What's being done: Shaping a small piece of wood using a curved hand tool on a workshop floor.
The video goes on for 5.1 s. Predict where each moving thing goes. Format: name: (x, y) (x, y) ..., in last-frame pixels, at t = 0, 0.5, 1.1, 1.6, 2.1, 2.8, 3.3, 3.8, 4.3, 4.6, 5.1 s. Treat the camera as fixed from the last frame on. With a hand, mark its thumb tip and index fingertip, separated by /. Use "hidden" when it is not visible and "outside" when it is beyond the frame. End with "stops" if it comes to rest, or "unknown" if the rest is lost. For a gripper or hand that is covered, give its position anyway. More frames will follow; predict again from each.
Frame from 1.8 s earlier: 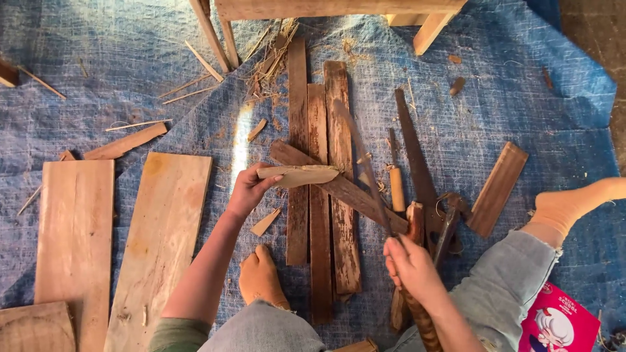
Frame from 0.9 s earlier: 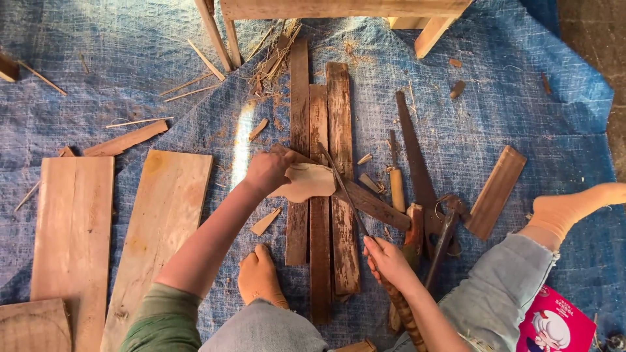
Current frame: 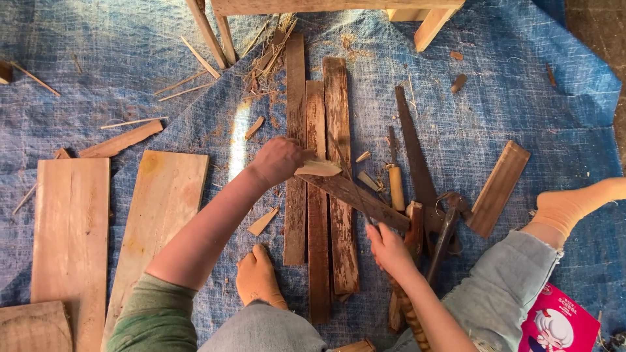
pale scalloped wood piece with drawn outline: (318, 169) (318, 167) (320, 167) (319, 167) (318, 167) (319, 167) (316, 161) (328, 208) (392, 245) (433, 230) (383, 244)
curved sickle with long striped handle: (371, 223) (373, 227) (373, 230) (371, 228) (368, 231) (378, 227) (381, 226) (397, 262) stops
left hand: (307, 165)/(299, 163) (302, 158)/(297, 165) (303, 155)/(317, 154) (302, 157)/(315, 155) (301, 161)/(300, 158) (303, 156)/(316, 152) (301, 156)/(302, 153) (304, 213)/(308, 204) (360, 250)/(367, 226) (392, 236)/(378, 193) (396, 232)/(384, 212)
right hand: (369, 227)/(370, 243) (372, 228)/(371, 242) (375, 228)/(370, 245) (371, 228)/(369, 247) (372, 224)/(365, 244) (377, 229)/(373, 246) (383, 225)/(377, 242) (391, 238)/(399, 223) (443, 225)/(441, 205) (496, 247)/(498, 228) (424, 252)/(423, 238)

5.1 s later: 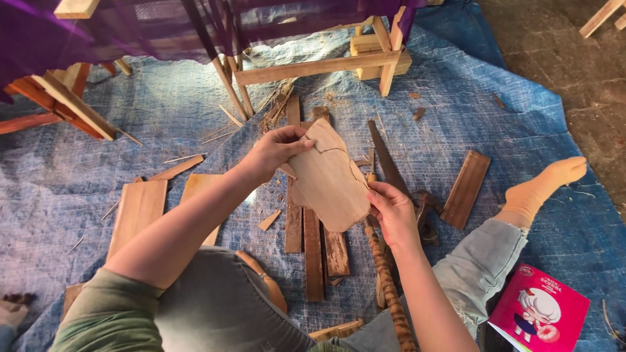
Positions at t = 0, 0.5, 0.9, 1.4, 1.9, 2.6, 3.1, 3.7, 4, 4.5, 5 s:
pale scalloped wood piece with drawn outline: (328, 178) (331, 179) (351, 164) (349, 161) (354, 162) (322, 119) (315, 189) (314, 192) (314, 194) stops
left hand: (316, 147)/(313, 141) (329, 144)/(327, 136) (321, 174)/(326, 163) (314, 167)/(321, 157) (320, 191)/(322, 183) (307, 147)/(308, 142) (309, 206)/(305, 199) (298, 216)/(289, 213) (310, 216)/(297, 212) (318, 215)/(297, 210) (321, 218)/(302, 216)
right hand: (369, 194)/(370, 186) (366, 201)/(364, 198) (373, 196)/(372, 196) (366, 197)/(362, 192) (368, 198)/(366, 186) (402, 227)/(400, 221) (385, 239)/(386, 238) (388, 244)/(387, 242) stops

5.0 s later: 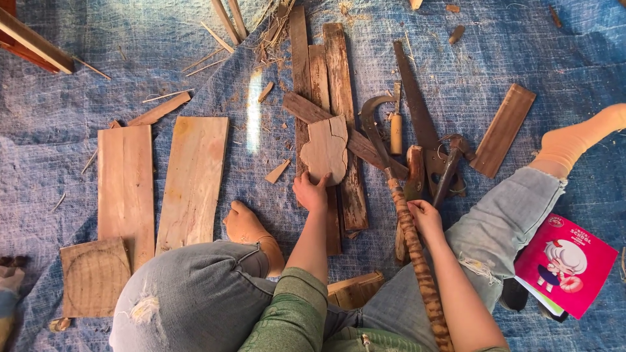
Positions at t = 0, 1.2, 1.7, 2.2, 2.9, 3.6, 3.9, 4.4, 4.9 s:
pale scalloped wood piece with drawn outline: (326, 151) (326, 152) (327, 151) (327, 152) (328, 151) (330, 144) (334, 112) (331, 95) (341, 94)
left hand: (331, 175)/(309, 173) (330, 175)/(309, 170) (330, 175)/(309, 172) (330, 175)/(310, 174) (330, 174)/(310, 175) (322, 157)/(312, 159) (322, 135)/(312, 132) (319, 126)/(306, 117) (331, 124)/(321, 116)

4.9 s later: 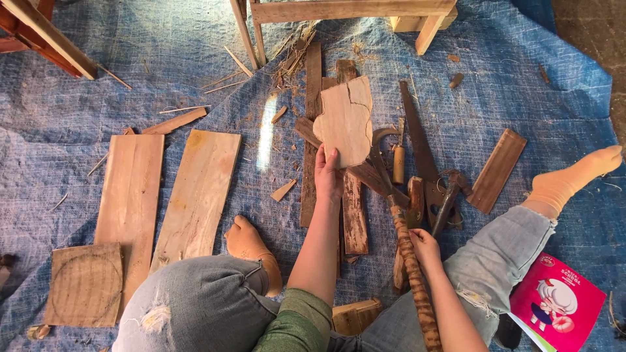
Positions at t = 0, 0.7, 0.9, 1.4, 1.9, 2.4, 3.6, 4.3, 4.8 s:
pale scalloped wood piece with drawn outline: (344, 122) (352, 117) (349, 108) (340, 88) (361, 93) (388, 112) (403, 140) (389, 137) (370, 185)
left hand: (333, 149)/(324, 141) (337, 142)/(326, 132) (331, 136)/(319, 124) (326, 128)/(311, 115) (334, 128)/(326, 114) (330, 123)/(330, 109) (365, 141)/(366, 129) (353, 132)/(348, 115) (365, 146)/(357, 148)
right hand: (408, 232)/(407, 231) (404, 230)/(403, 229) (401, 225)/(401, 228) (403, 233)/(401, 231) (406, 176)/(411, 163) (395, 155)/(399, 146) (439, 120)/(437, 119) (415, 155)/(413, 153) (390, 197)/(400, 218)

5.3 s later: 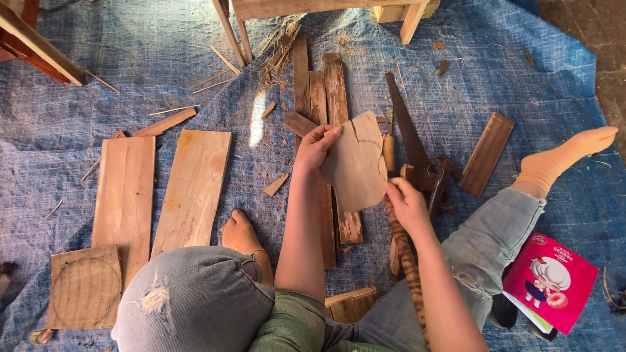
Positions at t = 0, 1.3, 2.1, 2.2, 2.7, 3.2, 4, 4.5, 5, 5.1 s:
pale scalloped wood piece with drawn outline: (356, 162) (362, 155) (362, 154) (362, 154) (359, 152) (357, 153) (347, 146) (347, 154) (334, 187) (331, 187)
left hand: (337, 128)/(337, 131) (338, 130)/(338, 129) (337, 129)/(339, 129) (337, 130)/(339, 130) (331, 130)/(333, 131) (326, 130)/(328, 132) (311, 133)/(314, 135) (312, 137)/(315, 141) (331, 157)/(329, 157) (331, 159)/(322, 151)
right hand: (387, 186)/(387, 188) (401, 223)/(397, 221) (399, 227)/(393, 223) stops

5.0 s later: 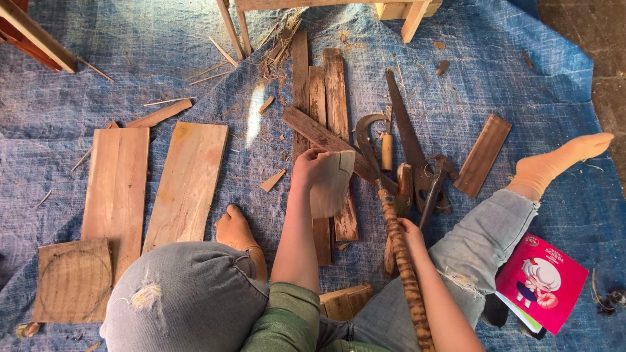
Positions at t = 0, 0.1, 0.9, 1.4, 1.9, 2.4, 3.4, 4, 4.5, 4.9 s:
pale scalloped wood piece with drawn outline: (331, 182) (327, 182) (319, 184) (302, 172) (315, 170) (309, 171) (309, 171) (305, 167) (288, 150) (322, 149)
curved sickle with long striped handle: (381, 187) (381, 187) (381, 187) (381, 187) (379, 179) (454, 142) (431, 127) (422, 158) (359, 215) (366, 237)
short dark wooden slat: (337, 146) (337, 146) (337, 146) (337, 146) (337, 146) (339, 144) (360, 113) (333, 124) stops
left hand: (328, 152)/(326, 152) (328, 154)/(319, 145) (304, 183)/(293, 185) (287, 175)/(280, 182) (301, 176)/(292, 172) (357, 172)/(362, 159) (382, 173)/(391, 171) (293, 163)/(277, 154) (262, 137)/(258, 136) (282, 142)/(280, 138)
right hand: (395, 225)/(392, 221) (395, 226)/(391, 221) (393, 224)/(390, 222) (396, 222)/(389, 222) (383, 232)/(381, 222) (455, 224)/(443, 207) (438, 191)/(429, 178) (451, 178)/(421, 174) (358, 228)/(353, 211) (352, 166)/(356, 150)

